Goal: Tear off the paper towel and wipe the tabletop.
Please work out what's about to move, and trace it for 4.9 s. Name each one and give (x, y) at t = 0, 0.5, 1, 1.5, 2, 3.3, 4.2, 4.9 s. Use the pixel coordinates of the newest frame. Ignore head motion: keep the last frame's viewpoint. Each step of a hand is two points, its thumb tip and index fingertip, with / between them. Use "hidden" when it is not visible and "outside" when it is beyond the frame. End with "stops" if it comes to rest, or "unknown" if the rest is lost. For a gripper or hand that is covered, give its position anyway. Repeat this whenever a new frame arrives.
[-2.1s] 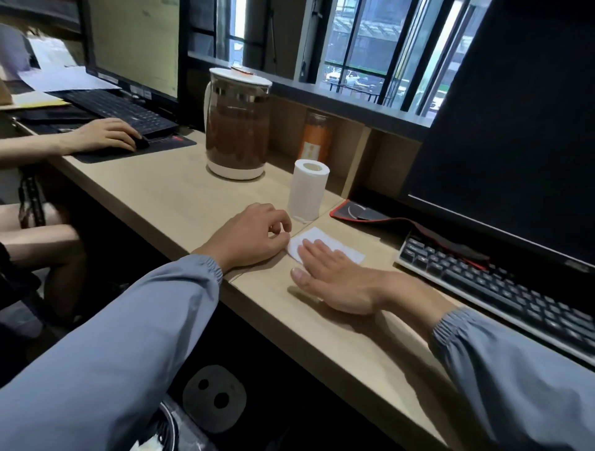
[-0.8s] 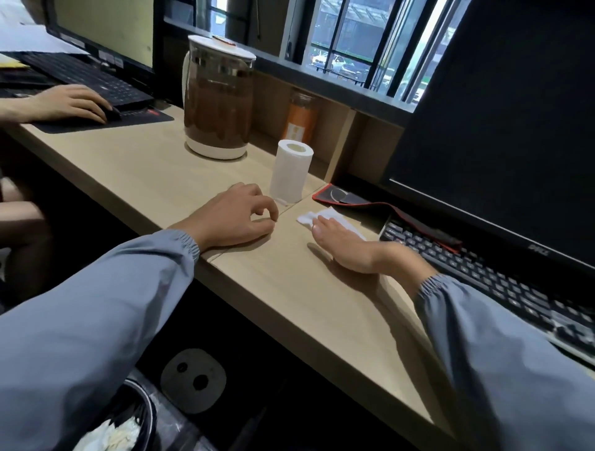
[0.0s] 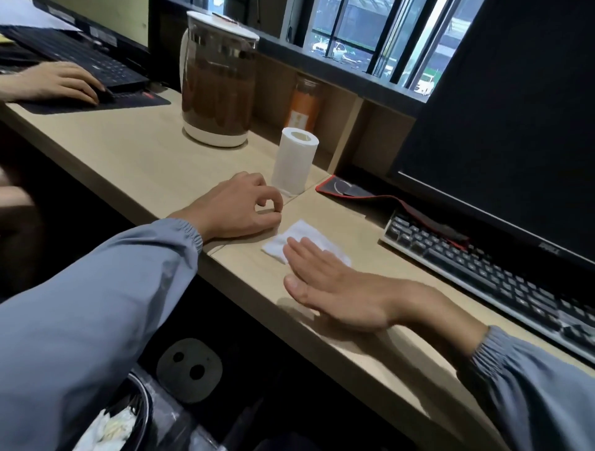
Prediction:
white paper towel sheet: (303, 240) (302, 244) (303, 254) (307, 289) (330, 289) (349, 225) hidden hidden
right hand: (294, 280)/(289, 244) (292, 286)/(286, 247) (279, 309)/(280, 257) (302, 370)/(291, 298) (314, 371)/(311, 299) (307, 236)/(337, 227) (324, 199)/(358, 207) (328, 199)/(351, 213)

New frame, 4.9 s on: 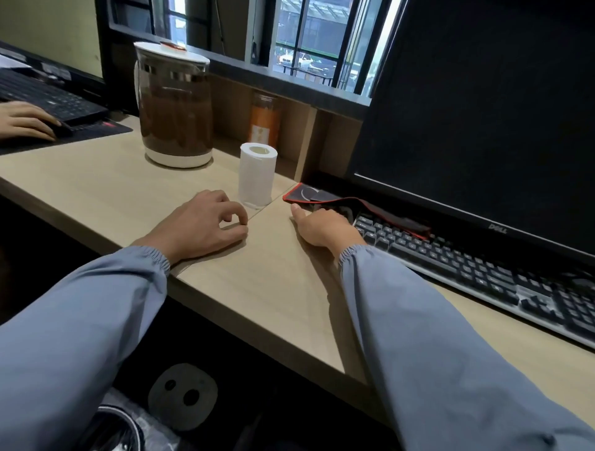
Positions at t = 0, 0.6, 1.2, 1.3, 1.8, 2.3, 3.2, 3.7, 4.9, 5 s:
white paper towel sheet: hidden (319, 254) (317, 305) (313, 305) (312, 309) (301, 320) (302, 315) (335, 286) (369, 259) (368, 257)
left hand: (249, 226)/(246, 223) (249, 229)/(247, 225) (318, 256)/(315, 259) (316, 257)/(313, 261) (306, 263)/(312, 267) (308, 262)/(312, 268) (307, 262)/(311, 268) (306, 261)/(309, 269) (317, 270)/(314, 268) (319, 271)/(315, 268)
right hand: (293, 206)/(320, 217) (262, 277)/(311, 253) (264, 370)/(296, 304) (270, 379)/(300, 312) (269, 384)/(293, 307) (301, 343)/(297, 337) (317, 350)/(312, 352) (351, 304)/(347, 313) (404, 276)/(389, 282) (403, 272)/(386, 278)

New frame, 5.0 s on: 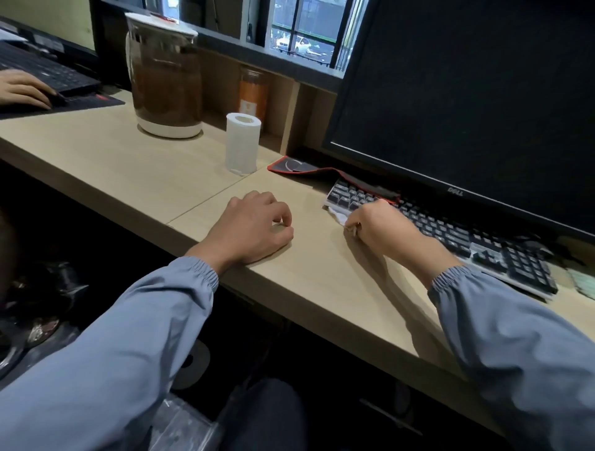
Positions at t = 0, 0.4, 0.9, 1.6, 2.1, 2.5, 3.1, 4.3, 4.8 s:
white paper towel sheet: (339, 216) (325, 233) (323, 247) (304, 280) (317, 288) (345, 265) (347, 257) (379, 237) (367, 271)
left hand: (293, 224)/(290, 222) (293, 225)/(290, 223) (292, 226)/(289, 223) (292, 226)/(289, 224) (298, 226)/(290, 223) (337, 223)/(329, 221) (331, 233)/(321, 232) (337, 240)/(324, 232) (336, 239)/(323, 231)
right hand: (369, 228)/(355, 235) (355, 247)/(341, 255) (338, 259)/(323, 251) (318, 296)/(304, 287) (320, 305)/(317, 297) (353, 276)/(348, 270) (351, 267)/(351, 265) (400, 246)/(388, 250) (379, 286)/(371, 287)

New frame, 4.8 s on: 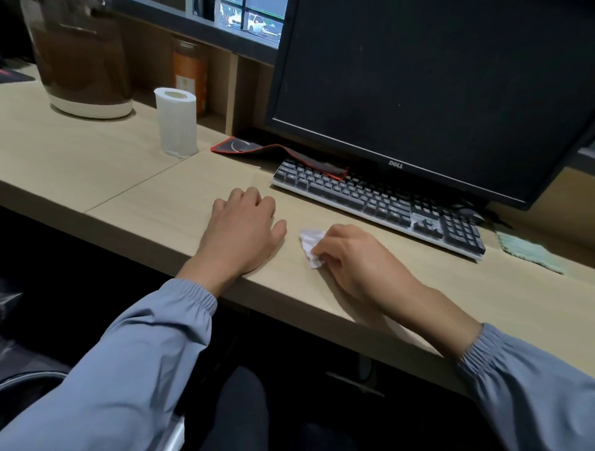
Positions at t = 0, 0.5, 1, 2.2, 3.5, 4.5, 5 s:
white paper towel sheet: (311, 246) (320, 247) (301, 282) (333, 291) (339, 296) (344, 251) (356, 235)
left hand: (280, 216)/(268, 210) (280, 217)/(267, 211) (278, 218)/(267, 213) (278, 217)/(270, 212) (290, 221)/(269, 216) (318, 232)/(315, 232) (313, 236)/(312, 239)
right hand: (323, 259)/(316, 262) (331, 258)/(321, 256) (315, 302)/(308, 296) (350, 302)/(339, 296) (354, 305)/(347, 303) (358, 261)/(346, 254) (370, 242)/(357, 241)

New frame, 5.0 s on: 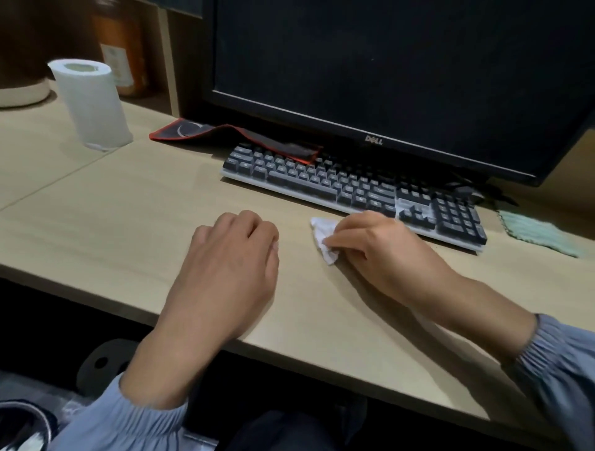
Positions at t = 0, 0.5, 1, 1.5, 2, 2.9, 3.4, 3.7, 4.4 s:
white paper towel sheet: (324, 237) (321, 212) (345, 252) (336, 300) (330, 342) (370, 357) (376, 246) (371, 280) (381, 240)
left hand: (267, 244)/(268, 246) (272, 249)/(270, 247) (275, 248)/(270, 244) (276, 249)/(270, 244) (278, 247)/(270, 240) (278, 252)/(270, 242) (327, 271)/(330, 262) (332, 274)/(331, 269) (337, 277)/(330, 272)
right hand: (341, 245)/(326, 245) (333, 220)/(338, 225) (360, 264)/(353, 268) (354, 340)/(343, 342) (356, 367)/(339, 352) (399, 384)/(377, 374) (388, 259)/(375, 255) (388, 297)/(374, 290) (385, 251)/(376, 246)

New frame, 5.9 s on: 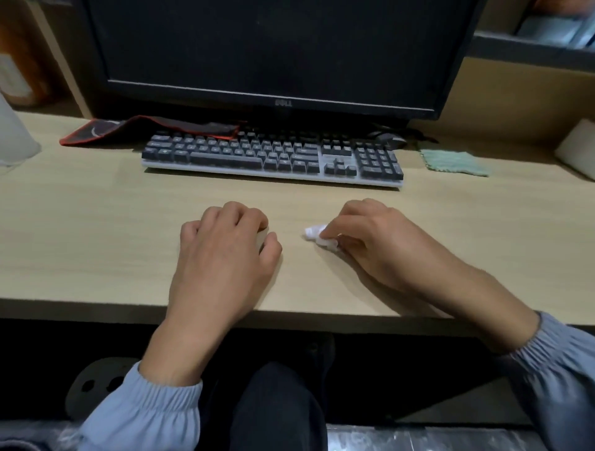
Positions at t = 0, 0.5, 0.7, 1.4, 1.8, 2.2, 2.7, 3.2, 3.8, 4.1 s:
white paper towel sheet: (319, 236) (320, 259) (339, 289) (358, 266) (340, 185) (365, 244) (369, 215) (381, 230) (380, 191) (385, 198)
left hand: (268, 231)/(262, 224) (269, 233)/(262, 225) (269, 234)/(262, 228) (295, 234)/(298, 229) (298, 235)/(297, 227) (298, 236)/(296, 228) (296, 234)/(296, 226) (299, 234)/(297, 227) (300, 234)/(297, 226) (304, 234)/(298, 225)
right hand: (335, 237)/(323, 237) (338, 279)/(321, 263) (371, 302)/(336, 295) (376, 275)/(354, 276) (374, 186)/(350, 192) (384, 260)/(371, 261) (385, 221)/(374, 230) (399, 240)/(383, 244) (409, 197)/(395, 208) (416, 198)/(402, 207)

